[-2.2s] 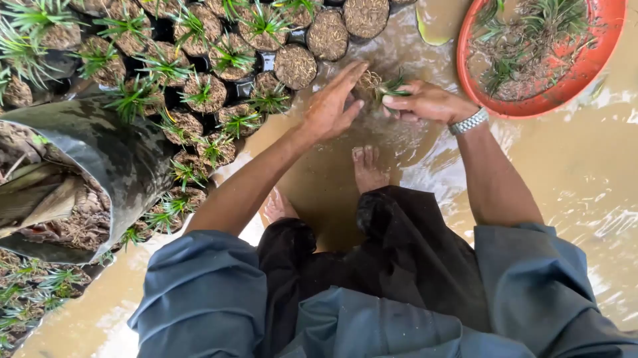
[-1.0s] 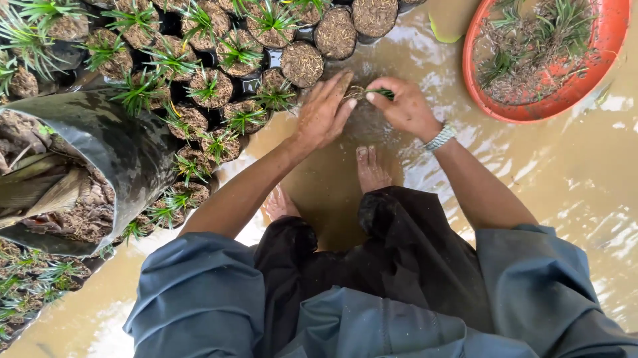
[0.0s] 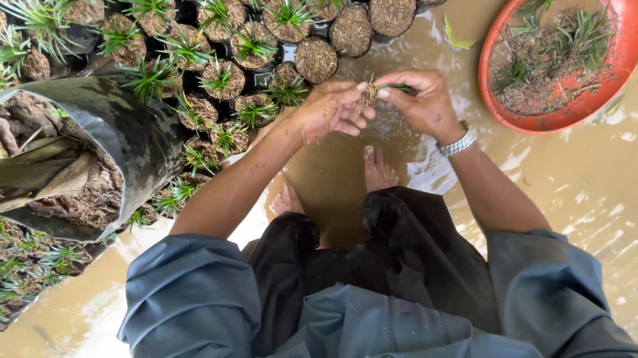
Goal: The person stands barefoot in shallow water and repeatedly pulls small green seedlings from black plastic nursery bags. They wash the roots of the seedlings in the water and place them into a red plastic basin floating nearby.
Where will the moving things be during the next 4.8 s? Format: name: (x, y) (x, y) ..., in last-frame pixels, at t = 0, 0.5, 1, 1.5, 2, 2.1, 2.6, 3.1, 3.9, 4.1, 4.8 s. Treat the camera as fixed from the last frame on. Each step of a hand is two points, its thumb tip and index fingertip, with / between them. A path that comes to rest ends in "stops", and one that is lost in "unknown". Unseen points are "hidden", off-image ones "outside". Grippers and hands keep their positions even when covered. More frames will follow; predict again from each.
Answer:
green seedling with roots: (381, 91) (377, 83) (376, 79) (377, 77) (368, 63) (368, 65) (342, 54) (306, 49) (321, 57) (326, 60) (317, 59)
left hand: (365, 83)/(369, 98) (357, 97)/(356, 87) (334, 99)/(316, 31) (289, 63)/(308, 54) (309, 53)/(308, 65) (307, 57)/(310, 66) (296, 62)/(298, 72) (292, 67)/(286, 54) (317, 74)/(315, 52) (321, 75)/(323, 48) (370, 126)/(383, 103)
right hand: (377, 92)/(375, 85) (367, 112)/(366, 83) (358, 88)/(363, 89) (357, 84)/(361, 82) (348, 70)/(352, 66) (350, 67)/(353, 65) (329, 56)/(334, 58) (327, 43)/(325, 53) (328, 64)/(330, 68) (347, 66)/(350, 70) (513, 1)/(518, 7)

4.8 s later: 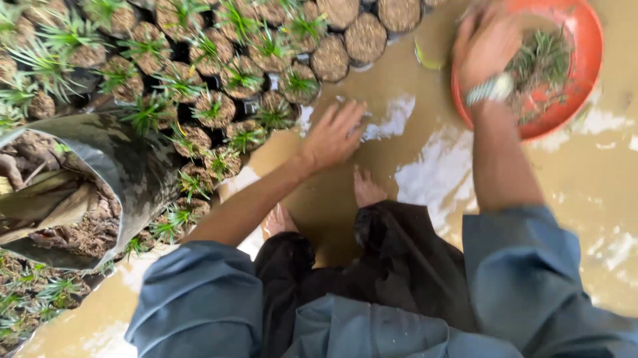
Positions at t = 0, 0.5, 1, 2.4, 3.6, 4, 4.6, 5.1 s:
green seedling with roots: hidden (392, 96) (396, 76) (347, 61) (342, 53) (343, 54) (336, 53) (336, 53)
green seedling with roots: hidden hidden hidden hidden hidden (535, 65) (454, 39) (400, 78)
left hand: (353, 142)/(364, 120) (346, 98)/(339, 40) (306, 59)/(319, 47) (322, 82)/(317, 76) (329, 64)/(323, 47) (333, 64)/(330, 51) (315, 19)/outside outside
right hand: (472, 23)/(477, 28) (392, 97)/(400, 86) (395, 79)/(397, 73) (342, 53)/(349, 27) (437, 25)/(434, 17) (526, 66)/(524, 63) (457, 50)/(464, 45) (393, 79)/(405, 87)

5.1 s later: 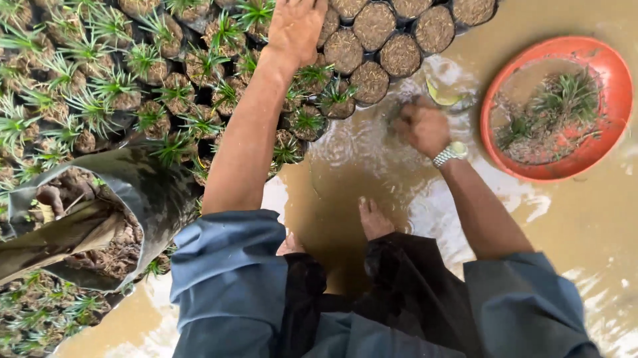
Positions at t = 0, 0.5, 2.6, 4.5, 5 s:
green seedling with roots: (399, 117) (393, 115) (291, 28) (290, 46) (290, 46)
green seedling with roots: hidden hidden hidden (571, 77) (437, 97)
left hand: (308, 47)/outside (311, 39)/(313, 3) (289, 35)/(279, 7) (412, 138)/(413, 139) (373, 102)/(382, 92)
right hand: (392, 119)/(404, 125) (386, 125)/(392, 124) (311, 26)/(327, 14) (549, 84)/(564, 91) (426, 109)/(444, 99)

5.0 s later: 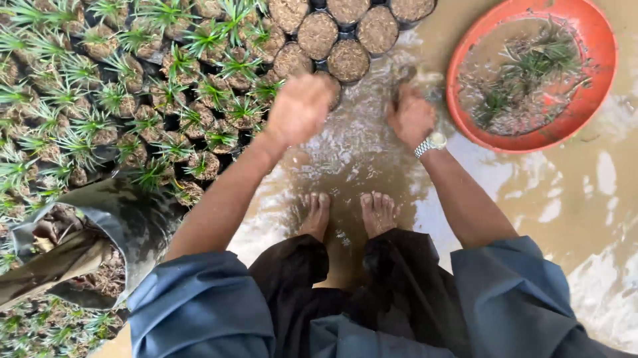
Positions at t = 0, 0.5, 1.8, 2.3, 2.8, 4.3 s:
green seedling with roots: (401, 85) (388, 90) (392, 68) (406, 56) (401, 57) (395, 61)
left hand: (322, 100)/(331, 89) (300, 83)/(280, 44) (279, 62)/(277, 74) (298, 57)/(287, 63) (383, 71)/(378, 58) (303, 58)/(310, 43)
right hand: (392, 98)/(408, 86) (387, 92)/(391, 94) (385, 80)/(391, 83) (419, 59)/(423, 64) (433, 56)/(427, 45) (374, 79)/(378, 68)

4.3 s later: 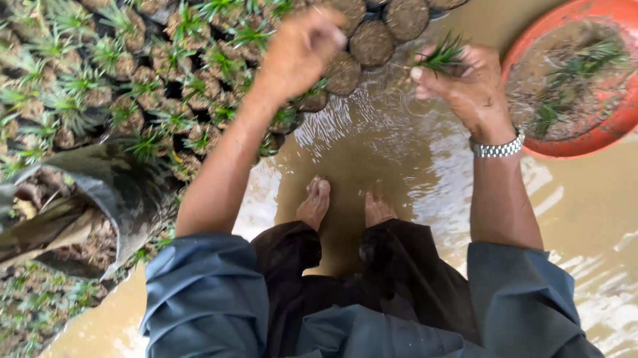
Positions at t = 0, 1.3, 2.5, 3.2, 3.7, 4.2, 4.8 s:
green seedling with roots: (437, 60) (343, 38) (319, 31) (312, 33) stops
green seedling with roots: hidden hidden hidden (500, 74) (454, 85) (418, 94) (420, 82)
left hand: (337, 44)/(345, 28) (335, 65)/(311, 56) (315, 43)/(309, 32) (372, 103)/(382, 100) (367, 128)/(370, 118) (363, 75)/(363, 44) (345, 102)/(354, 40)
right hand: (410, 77)/(416, 65) (338, 36)/(342, 26) (543, 63)/(553, 52) (512, 81)/(521, 74) (425, 88)/(423, 83) (418, 101)/(420, 101) (420, 86)/(423, 70)

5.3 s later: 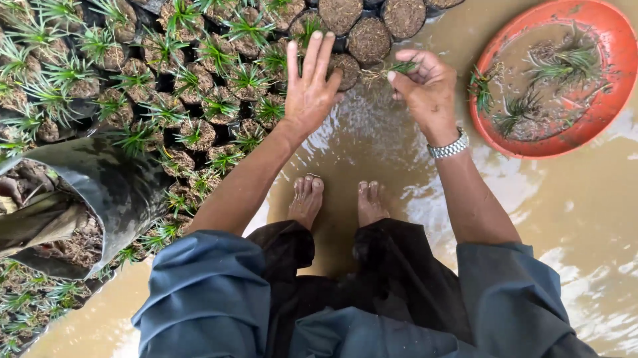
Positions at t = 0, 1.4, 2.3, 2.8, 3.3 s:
green seedling with roots: (393, 70) (344, 70) (337, 61) stops
green seedling with roots: (480, 87) hidden (522, 78) (415, 102) (434, 68)
left hand: (344, 91)/(334, 71) (343, 85)/(333, 56) (375, 141)/(373, 128) (318, 6)/outside outside
right hand: (389, 72)/(396, 56) (419, 62)/(415, 36) (517, 89)/(520, 85) (415, 98)/(416, 94) (440, 70)/(444, 65)

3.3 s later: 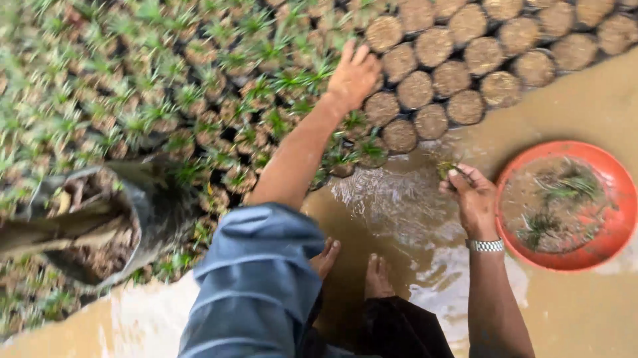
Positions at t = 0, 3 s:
left hand: (357, 91)/(377, 66) (375, 83)/(391, 61)
right hand: (452, 172)/(456, 169) (596, 225)/(596, 212)

